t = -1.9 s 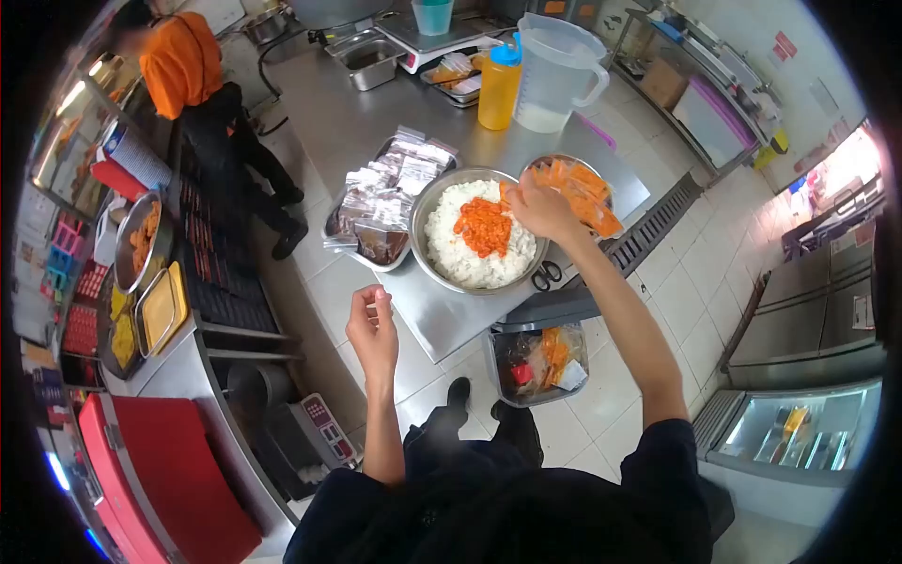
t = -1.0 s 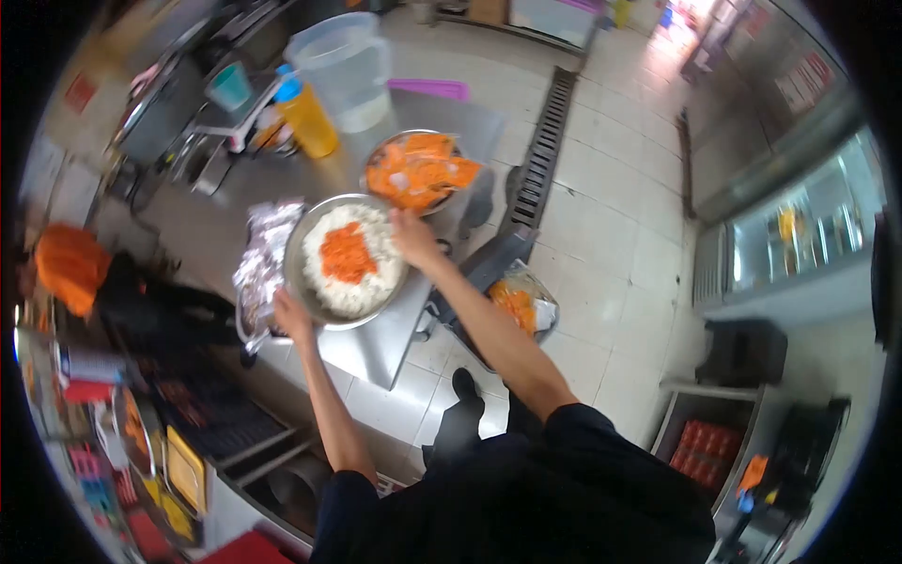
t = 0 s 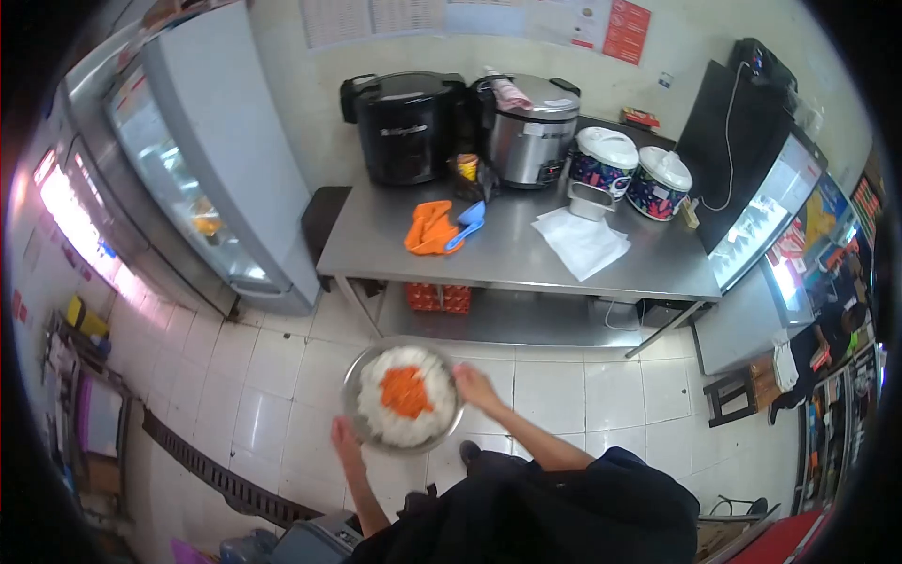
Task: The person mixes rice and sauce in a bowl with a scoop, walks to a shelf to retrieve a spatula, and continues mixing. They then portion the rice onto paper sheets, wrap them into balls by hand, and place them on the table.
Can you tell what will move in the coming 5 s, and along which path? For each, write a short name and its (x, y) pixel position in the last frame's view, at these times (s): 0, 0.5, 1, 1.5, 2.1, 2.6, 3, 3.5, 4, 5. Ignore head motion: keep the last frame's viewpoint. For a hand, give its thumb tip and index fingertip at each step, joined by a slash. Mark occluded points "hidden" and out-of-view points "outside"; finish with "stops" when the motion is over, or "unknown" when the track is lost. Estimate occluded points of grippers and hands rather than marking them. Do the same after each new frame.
steel bowl of rice and sauce: (403, 396) (507, 229) (510, 195) stops
blue plastic scoop: (468, 223) (468, 223) (449, 200) (532, 185) (523, 196) (524, 189) (510, 200) (517, 211) (512, 215) (536, 217)
orange cloth: (430, 228) (430, 228) (430, 228) (437, 220) (474, 215) (451, 226) (467, 217) (468, 216) (471, 215) (449, 234)
left hand: (342, 419)/(350, 423) (466, 235)/(471, 241) (453, 223)/(446, 216) (442, 230)/(433, 224) (477, 205)/(473, 209) (447, 213)/(444, 221) (479, 212)/(470, 216) (481, 210)/(473, 207) (482, 209)/(477, 205) (483, 183)/(480, 187)
right hand: (454, 366)/(452, 374) (554, 215)/(546, 237) (494, 187)/(497, 197) (539, 189)/(546, 190) (530, 202)/(538, 189) (536, 191)/(543, 178) (517, 206)/(528, 194) (526, 209)/(533, 202) (519, 212)/(522, 205) (540, 215)/(546, 217)

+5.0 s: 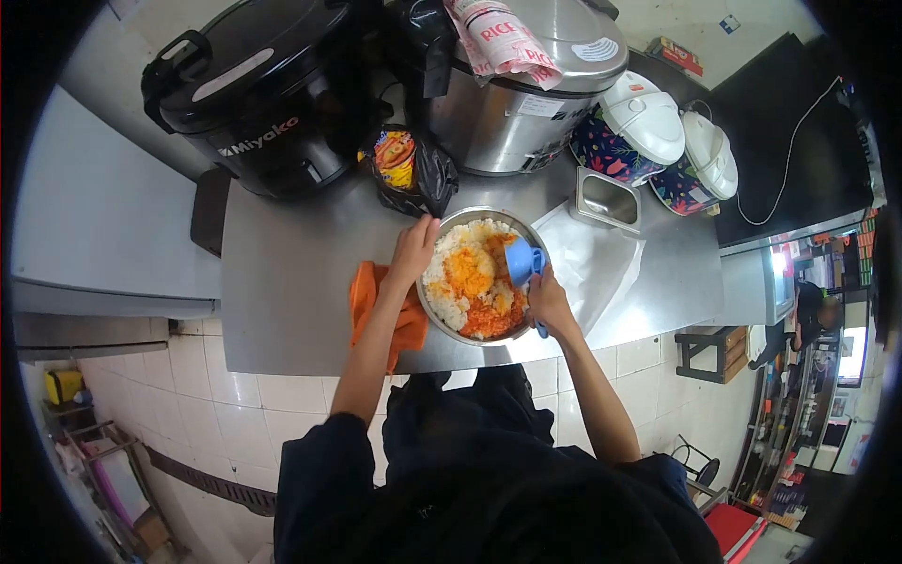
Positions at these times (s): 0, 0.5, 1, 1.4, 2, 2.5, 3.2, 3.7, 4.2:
blue plastic scoop: (526, 264) (476, 284) (511, 256) (490, 239) (468, 260) (510, 242) (483, 269) (497, 238) (510, 248)
left hand: (432, 222)/(427, 223) (425, 238)/(420, 249) (401, 278)/(405, 289) (433, 222)/(427, 237) (425, 242)/(423, 258) (439, 202)/(432, 212) (443, 203)/(434, 220) (437, 208)/(431, 223) (436, 207)/(431, 225)
right hand: (537, 274)/(543, 266) (491, 316)/(501, 265) (525, 276)/(543, 246) (504, 240)/(504, 232) (475, 283)/(487, 243) (524, 251)/(540, 233) (506, 294)/(515, 263) (517, 264)/(524, 244) (537, 263)/(534, 258)

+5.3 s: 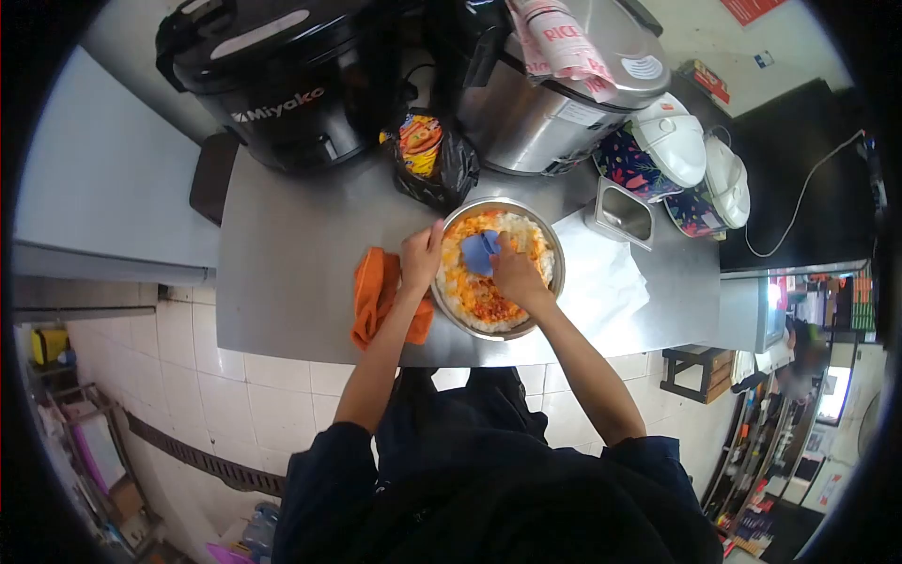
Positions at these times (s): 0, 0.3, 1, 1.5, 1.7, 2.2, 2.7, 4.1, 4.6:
blue plastic scoop: (482, 254) (541, 260) (478, 285) (500, 248) (533, 268) (500, 237) (488, 253) (499, 228) (481, 269)
left hand: (442, 225)/(436, 241) (442, 212)/(434, 228) (463, 206)/(448, 222) (429, 242)/(425, 262) (429, 215)/(428, 225) (466, 196)/(454, 212) (453, 192)/(445, 217) (484, 183)/(461, 198) (484, 184)/(457, 201)
right hand: (495, 259)/(501, 240) (550, 279)/(559, 267) (494, 315)/(495, 281) (517, 271)/(525, 251) (543, 288)/(552, 272) (513, 241)/(518, 234) (495, 278)/(497, 251) (508, 232)/(523, 226) (491, 299)/(490, 268)

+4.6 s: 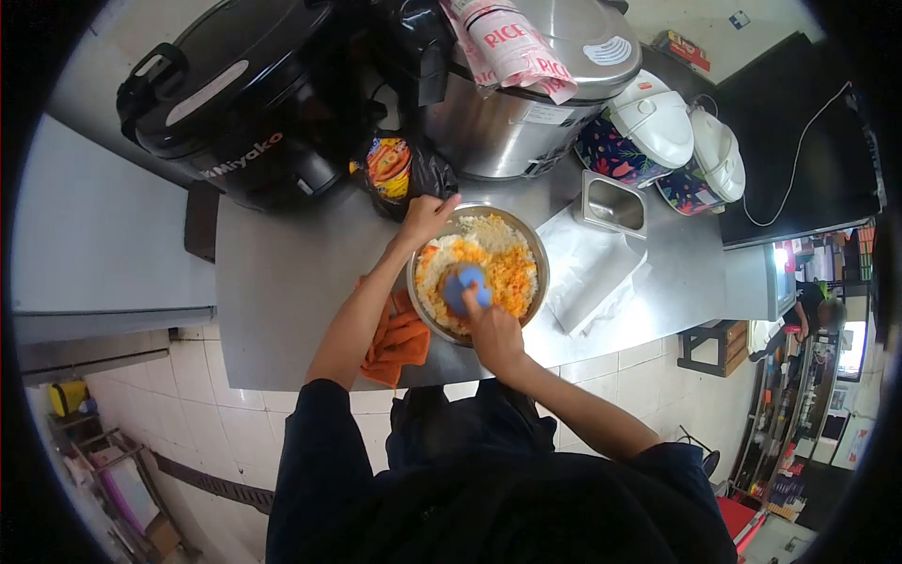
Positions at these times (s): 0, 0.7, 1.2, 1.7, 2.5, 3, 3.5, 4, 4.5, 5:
blue plastic scoop: (467, 289) (533, 267) (473, 242) (476, 276) (479, 265) (530, 265) (473, 263) (477, 265) (536, 272) (472, 247)
left hand: (460, 200)/(436, 220) (425, 209)/(420, 225) (449, 199)/(436, 217) (450, 200)/(432, 220) (426, 227)/(420, 248) (431, 205)/(430, 222) (447, 201)/(434, 223) (421, 229)/(420, 252) (461, 191)/(448, 207) (470, 196)/(447, 221)
right hand: (480, 317)/(475, 287) (540, 290)/(551, 279) (486, 237)/(490, 235) (502, 307)/(502, 282) (498, 270)/(509, 261) (539, 285)/(554, 274) (493, 284)/(500, 252) (489, 279)/(494, 260) (545, 296)/(556, 284) (484, 239)/(482, 227)

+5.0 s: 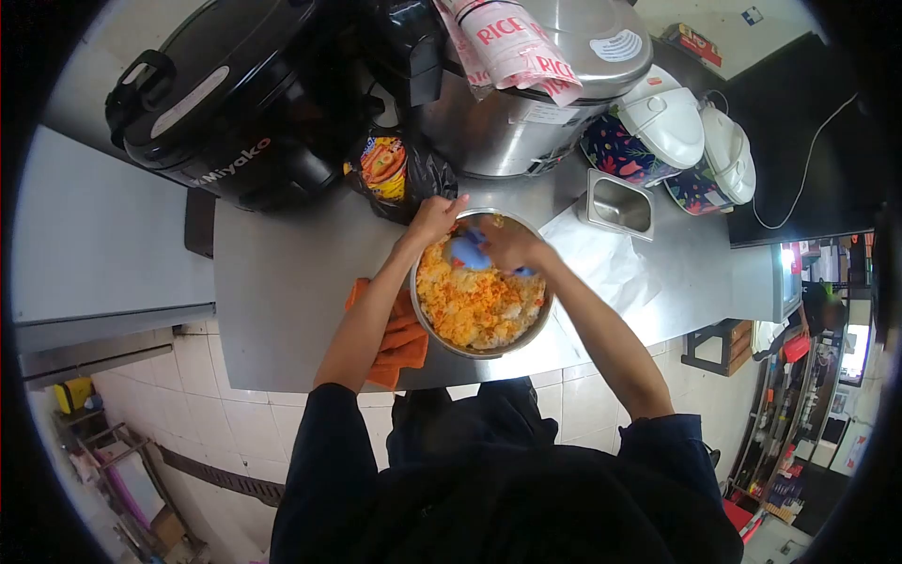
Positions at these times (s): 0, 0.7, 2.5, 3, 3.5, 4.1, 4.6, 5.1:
blue plastic scoop: (471, 251) (486, 294) hidden hidden hidden hidden hidden hidden
left hand: (469, 198)/(446, 222) (339, 333)/(337, 324) (148, 470)/(152, 470) (100, 428)/(102, 429) (81, 402)/(82, 403) (45, 348)/(46, 349) (43, 359)/(42, 352) (69, 408)/(71, 407)
right hand: (483, 243)/(482, 229) (502, 299)/(501, 270) (113, 400)/(115, 396) (86, 373)/(89, 369) (37, 343)/(37, 340) unknown

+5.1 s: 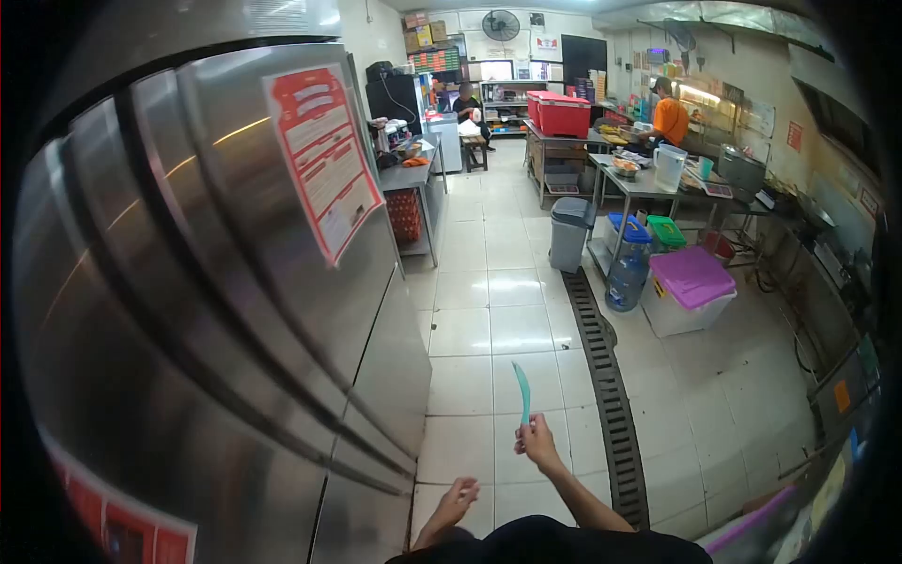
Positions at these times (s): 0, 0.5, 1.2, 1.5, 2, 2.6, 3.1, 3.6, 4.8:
blue plastic scoop: hidden hidden (411, 144) (411, 144) (413, 145) (402, 142) (402, 142) stops
teal rice spatula: (523, 391) (540, 311) (490, 172) (467, 158) (445, 132) (413, 131) (406, 140) (411, 134) (403, 143)
left hand: (476, 490)/(474, 482) (445, 301)/(446, 307) (428, 213)/(429, 215) (422, 158)/(423, 161) (410, 140)/(410, 144) (404, 138)/(404, 142) (405, 139)/(406, 142) (400, 133)/(402, 135) (398, 151)/(400, 154)
right hand: (521, 423)/(524, 421) (541, 322)/(547, 324) (494, 175)/(496, 181) (472, 159)/(473, 163) (451, 132)/(451, 136) (420, 130)/(420, 132) (411, 140)/(411, 141) (417, 132)/(417, 135) (408, 143)/(407, 144)

